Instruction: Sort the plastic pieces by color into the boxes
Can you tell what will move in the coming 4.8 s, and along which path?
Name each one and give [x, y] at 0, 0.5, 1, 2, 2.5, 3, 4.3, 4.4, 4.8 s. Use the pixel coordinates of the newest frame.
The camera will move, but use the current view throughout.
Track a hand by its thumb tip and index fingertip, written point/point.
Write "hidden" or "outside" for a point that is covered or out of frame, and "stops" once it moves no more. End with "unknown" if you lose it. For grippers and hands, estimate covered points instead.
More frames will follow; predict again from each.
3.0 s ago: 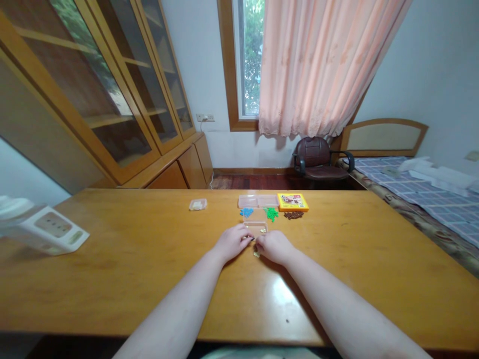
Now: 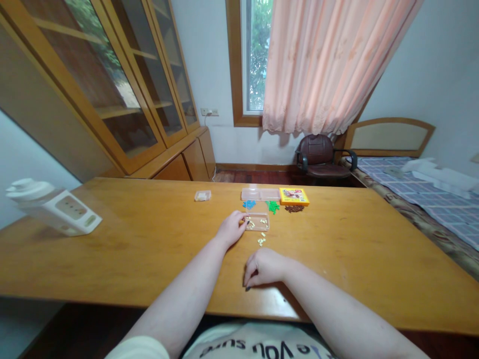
left hand: [246, 222]/[249, 217] [246, 222]/[250, 217] [256, 237]/[259, 238] [257, 242]/[257, 245] [254, 234]/[256, 236] [255, 240]/[254, 242] [257, 240]/[258, 241] [257, 240]/[257, 241] [256, 235]/[256, 236]
right hand: [247, 289]/[244, 288] [249, 264]/[247, 266] [267, 222]/[266, 221] [266, 235]/[264, 237] [263, 245]/[261, 246] stops

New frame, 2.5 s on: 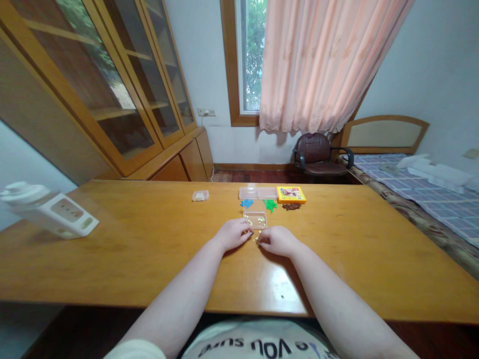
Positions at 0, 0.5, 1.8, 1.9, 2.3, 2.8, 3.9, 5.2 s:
right hand: [261, 243]/[259, 244] [261, 242]/[258, 244] [261, 241]/[259, 242] [261, 241]/[258, 243] [262, 241]/[259, 243] [262, 230]/[260, 231] [263, 236]/[261, 238] [266, 238]/[263, 240]

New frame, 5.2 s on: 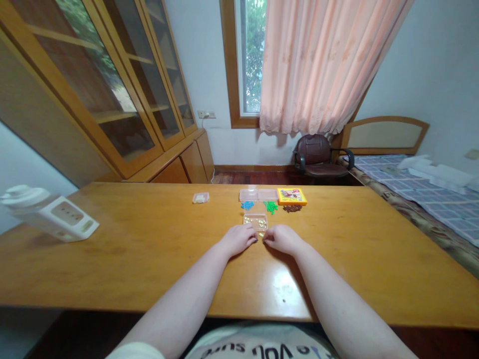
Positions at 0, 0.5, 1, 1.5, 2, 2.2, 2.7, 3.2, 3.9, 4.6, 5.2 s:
pale yellow plastic pieces: [260, 235] [260, 228] [257, 224] [257, 224] [257, 224] [257, 224] [257, 224] [256, 222] [257, 229] [260, 228] [263, 227]
left hand: [255, 240]/[256, 239] [253, 224]/[255, 222] [260, 238]/[261, 237] [258, 237]/[258, 236] [258, 237]/[257, 238] [258, 237]/[257, 237] [259, 236]/[257, 235] [247, 225]/[240, 202] [252, 235]/[248, 206] [262, 248]/[260, 226] [264, 249]/[264, 227]
right hand: [267, 241]/[264, 242] [264, 238]/[263, 239] [268, 224]/[266, 221] [262, 239]/[262, 239] [262, 237]/[263, 241] [262, 238]/[262, 241] [261, 237]/[260, 237] [267, 226]/[265, 221] [267, 222]/[267, 208] [266, 228]/[263, 218] [269, 224]/[267, 213]

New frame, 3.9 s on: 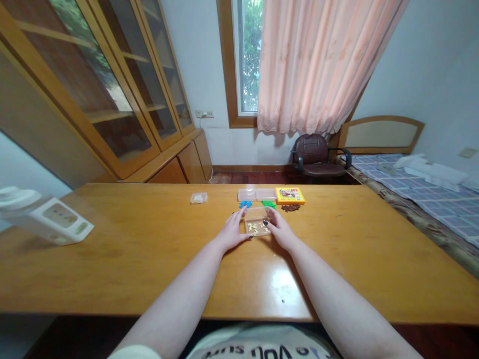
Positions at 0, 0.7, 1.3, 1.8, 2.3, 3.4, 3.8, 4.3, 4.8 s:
clear plastic hinged box: [257, 226] [259, 226] [259, 226] [222, 206] [220, 197] stops
clear plastic hinged box: [246, 194] [246, 194] [246, 194] [246, 194] [250, 193] [251, 222] stops
bunch of blue plastic pieces: [245, 204] [245, 204] [245, 204] [245, 204] [245, 204] [257, 236] [257, 241] stops
pale yellow plastic pieces: [255, 229] [259, 228] [262, 227] [225, 206] [220, 198] stops
left hand: [251, 235]/[246, 207] [261, 249]/[259, 226] [263, 250]/[262, 227] [235, 217]/[225, 205] [253, 203]/[250, 191] [252, 240]/[258, 222] [251, 233]/[253, 217] [247, 232]/[245, 214] [256, 231]/[248, 212]
right hand: [265, 222]/[266, 208] [264, 228]/[261, 218] [268, 224]/[265, 213] [268, 222]/[266, 215] [268, 222]/[266, 216] [268, 223]/[265, 217] [266, 225]/[263, 218] [262, 232]/[260, 215] [260, 231]/[259, 217]

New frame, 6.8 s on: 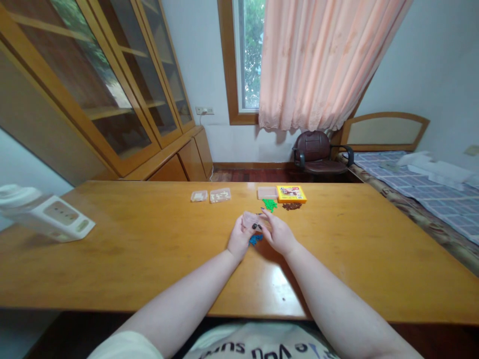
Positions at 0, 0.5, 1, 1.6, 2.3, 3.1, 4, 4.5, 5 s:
clear plastic hinged box: [252, 221] [253, 221] [253, 221] [252, 221] [257, 223] [266, 233] [255, 220] stops
left hand: [254, 224]/[252, 216] [256, 224]/[252, 220] [255, 223]/[252, 221] [252, 223]/[250, 218] [258, 226]/[254, 214] [258, 235]/[260, 226] [249, 226]/[252, 222] [236, 229]/[238, 227] [235, 235]/[234, 236]
right hand: [261, 227]/[260, 210] [263, 225]/[260, 210] [262, 223]/[260, 210] [259, 225]/[258, 210] [268, 217]/[267, 207] [277, 209]/[272, 209] [266, 219]/[265, 220] [264, 223]/[262, 219] [262, 226]/[260, 223]

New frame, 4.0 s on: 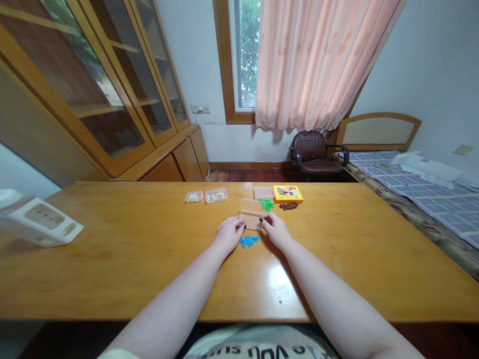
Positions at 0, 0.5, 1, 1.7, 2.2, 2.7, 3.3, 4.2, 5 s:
small blue plastic piece: hidden [234, 233] [234, 236] [233, 231] [239, 225] stops
small blue plastic piece: hidden hidden hidden hidden [258, 236] [257, 237] [258, 225] stops
left hand: [244, 228]/[248, 223] [232, 230]/[234, 228] [231, 237]/[230, 237] [230, 232]/[230, 231] [232, 223]/[235, 218] [235, 238]/[239, 237] [235, 235]/[235, 236] [235, 229]/[235, 230] [237, 238]/[237, 237]
right hand: [262, 220]/[261, 221] [260, 224]/[259, 220] [258, 227]/[256, 224] [258, 227]/[255, 225] [264, 236]/[259, 235] [261, 239]/[258, 240] [260, 227]/[258, 226] [259, 238]/[254, 239] [259, 236]/[258, 238]

